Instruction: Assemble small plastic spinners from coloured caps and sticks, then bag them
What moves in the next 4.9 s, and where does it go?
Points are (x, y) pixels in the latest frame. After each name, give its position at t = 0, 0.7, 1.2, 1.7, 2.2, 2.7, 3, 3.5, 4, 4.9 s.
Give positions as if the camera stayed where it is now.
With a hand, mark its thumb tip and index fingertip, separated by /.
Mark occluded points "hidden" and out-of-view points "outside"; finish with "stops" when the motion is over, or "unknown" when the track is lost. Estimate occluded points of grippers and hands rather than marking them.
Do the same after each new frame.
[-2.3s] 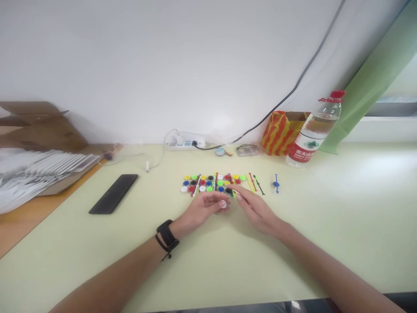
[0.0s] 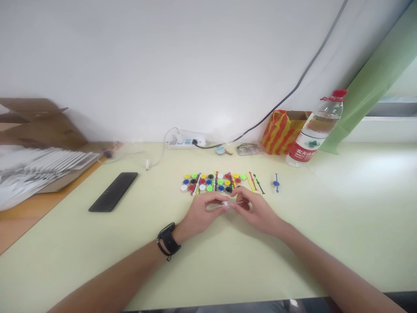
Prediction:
left hand: (230, 208)/(232, 202) (232, 212)/(234, 208) (227, 203)/(227, 196) (225, 201)/(225, 195) (228, 206)/(229, 197) (227, 200)/(228, 198) (226, 200)/(227, 198) (229, 203)/(230, 201) stops
right hand: (234, 205)/(232, 200) (234, 201)/(234, 197) (241, 199)/(233, 185) (244, 192)/(252, 210) (231, 204)/(233, 204) (238, 200)/(246, 170) (243, 195)/(247, 212) (233, 203)/(235, 202) (240, 195)/(245, 171) (232, 204)/(234, 203)

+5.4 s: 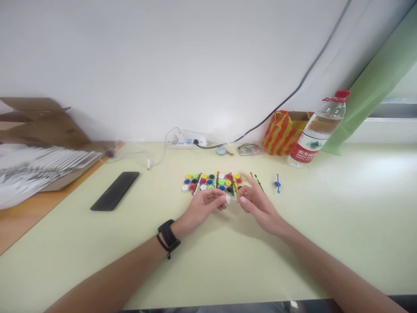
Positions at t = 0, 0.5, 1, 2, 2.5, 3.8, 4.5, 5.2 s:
right hand: (241, 199)/(240, 205) (236, 200)/(240, 203) (235, 201)/(238, 202) (236, 202)/(241, 202) (236, 201)/(236, 196) (235, 204)/(236, 179) (235, 200)/(239, 201) (239, 202)/(235, 196)

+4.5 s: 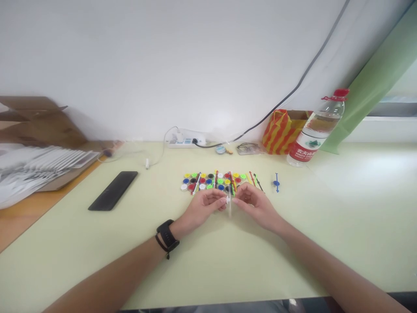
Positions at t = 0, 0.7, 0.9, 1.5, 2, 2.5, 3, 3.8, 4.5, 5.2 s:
right hand: (234, 200)/(238, 200) (238, 202)/(234, 196) (239, 197)/(249, 215) (232, 204)/(231, 198) (240, 202)/(251, 221) (232, 204)/(231, 198) (243, 195)/(248, 217) (234, 201)/(232, 187) (233, 202)/(236, 201) (232, 200)/(230, 197)

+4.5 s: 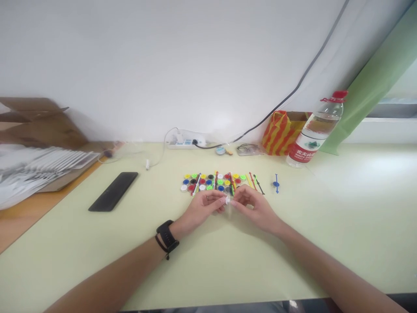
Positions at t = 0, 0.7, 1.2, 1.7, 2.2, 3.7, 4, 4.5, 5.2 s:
white plastic cap: (227, 200) (229, 202) (229, 201) (229, 205) (228, 201) hidden hidden hidden (271, 181)
white plastic stick: (229, 202) (231, 204) (231, 201) (230, 204) (230, 203) (268, 180) (269, 180) (270, 181) (272, 181)
black plastic stick: (259, 184) (259, 184) (259, 184) (259, 184) (259, 184) (259, 184) (260, 185) (260, 183) (248, 190)
left hand: (227, 200)/(228, 199) (227, 202)/(226, 202) (231, 207)/(229, 201) (231, 209)/(227, 205) (229, 206)/(225, 205) (231, 213)/(233, 207) stops
right hand: (232, 203)/(235, 202) (231, 201)/(229, 198) (230, 205)/(230, 200) (231, 203)/(231, 203) (232, 201)/(233, 203) (264, 180)/(263, 181) (262, 184)/(260, 186) (263, 182)/(261, 183) (246, 193)/(240, 190)

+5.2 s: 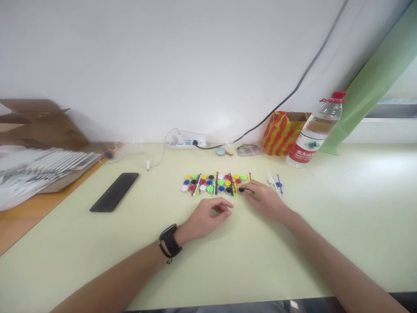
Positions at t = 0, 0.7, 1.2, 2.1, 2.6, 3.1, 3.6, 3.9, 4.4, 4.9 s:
black plastic stick: (249, 190) (238, 199) (237, 186) (225, 202) (228, 205) (232, 203) (231, 200) (232, 201) (232, 206) (232, 200)
black plastic cap: (241, 190) (231, 200) (227, 198) (226, 200) (226, 204) (229, 200) stops
left hand: (232, 213)/(234, 210) (233, 209)/(235, 197) (229, 203)/(230, 193) (229, 206)/(231, 199) (229, 210)/(232, 205) (230, 206)/(230, 197) (228, 204)/(227, 196) (228, 204)/(227, 197) (231, 207)/(231, 197) (228, 201)/(228, 195)
right hand: (247, 193)/(240, 191) (234, 206)/(231, 204) (242, 194)/(232, 195) (234, 203)/(232, 197) (237, 200)/(233, 196) (240, 194)/(236, 189) (242, 193)/(236, 191) (240, 195)/(247, 208) (233, 202)/(233, 201) (241, 196)/(237, 197)

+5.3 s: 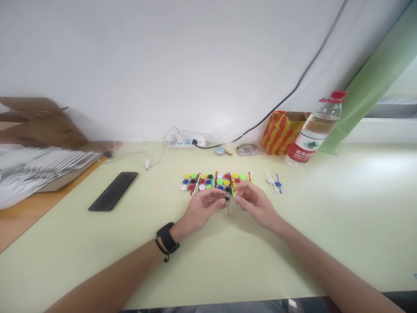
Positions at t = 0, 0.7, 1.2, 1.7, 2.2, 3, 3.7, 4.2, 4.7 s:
right hand: (237, 196)/(236, 195) (244, 188)/(242, 204) (236, 197)/(229, 188) (236, 202)/(233, 178) (238, 195)/(240, 201) (244, 197)/(256, 220) (235, 200)/(237, 173) (241, 189)/(250, 216) (236, 199)/(226, 188)

